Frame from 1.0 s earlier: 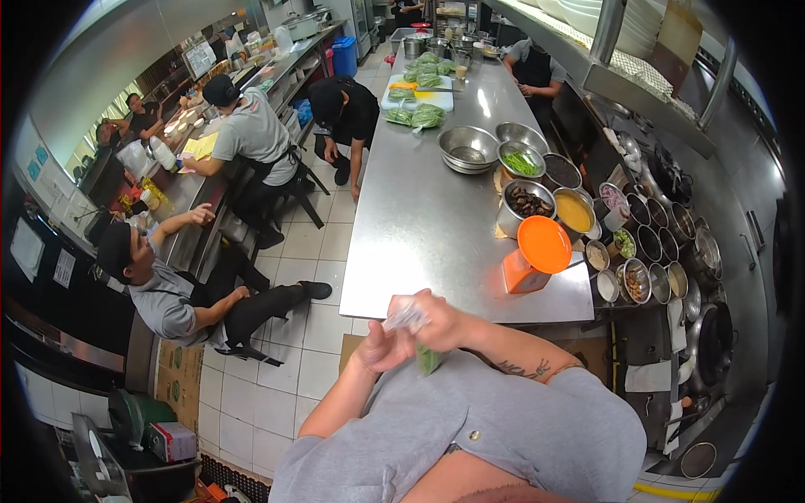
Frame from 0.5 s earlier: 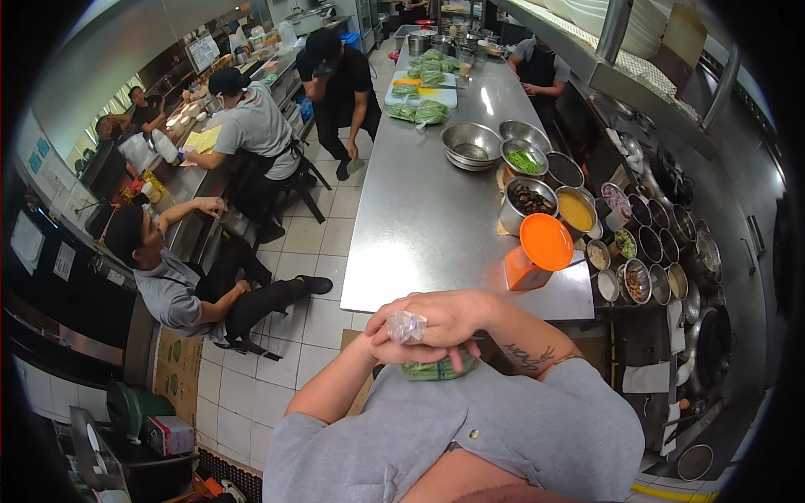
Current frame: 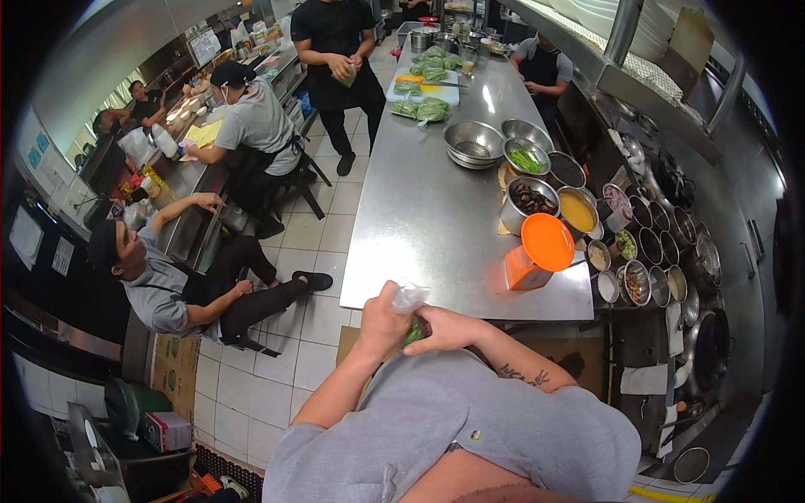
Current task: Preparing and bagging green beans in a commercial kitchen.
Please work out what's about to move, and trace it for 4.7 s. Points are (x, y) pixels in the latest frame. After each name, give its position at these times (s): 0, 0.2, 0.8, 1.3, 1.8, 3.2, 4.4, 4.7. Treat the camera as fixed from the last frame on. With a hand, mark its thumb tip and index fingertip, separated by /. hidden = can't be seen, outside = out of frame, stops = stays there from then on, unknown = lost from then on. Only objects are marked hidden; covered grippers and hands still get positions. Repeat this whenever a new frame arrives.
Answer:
small clear plastic bag of green beans: (415, 331) (418, 330) (390, 382) (387, 377) (386, 389) (428, 366) (434, 256) (487, 345)
left hand: (414, 297)/(401, 296) (425, 306)/(408, 304) (458, 320)/(444, 319) (414, 299)/(390, 245) (385, 370)/(402, 320) (432, 338)/(425, 359) (406, 256)/(412, 251) (472, 310)/(470, 314)
right hand: (408, 347)/(399, 313) (406, 350)/(398, 325) (400, 373)/(393, 364) (385, 360)/(394, 361) (396, 366)/(388, 358) (463, 286)/(439, 286) (426, 279)/(421, 289) (437, 295)/(430, 295)

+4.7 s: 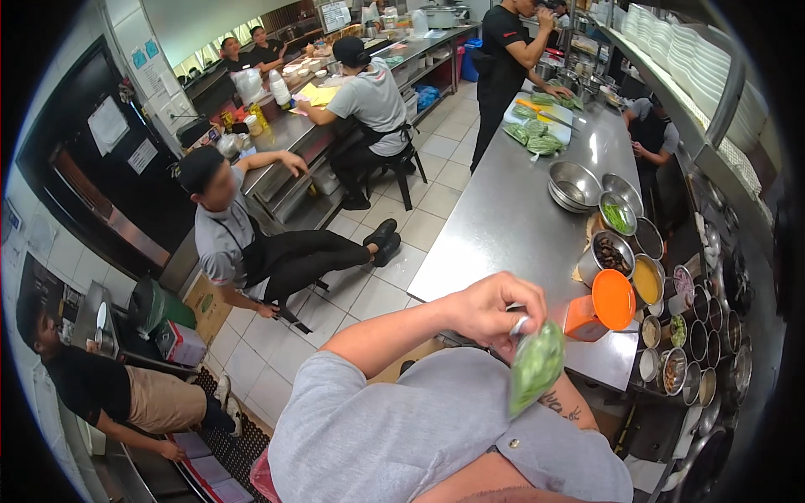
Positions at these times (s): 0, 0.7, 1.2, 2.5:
small clear plastic bag of green beans: (537, 363) (485, 362) (481, 358) (487, 312)
left hand: (536, 326)/(533, 330) (483, 330)/(479, 330) (480, 324)/(480, 327) (485, 297)/(486, 301)
right hand: (503, 309)/(497, 307) (498, 325)/(492, 324) (493, 326)/(489, 322) (489, 303)/(492, 302)

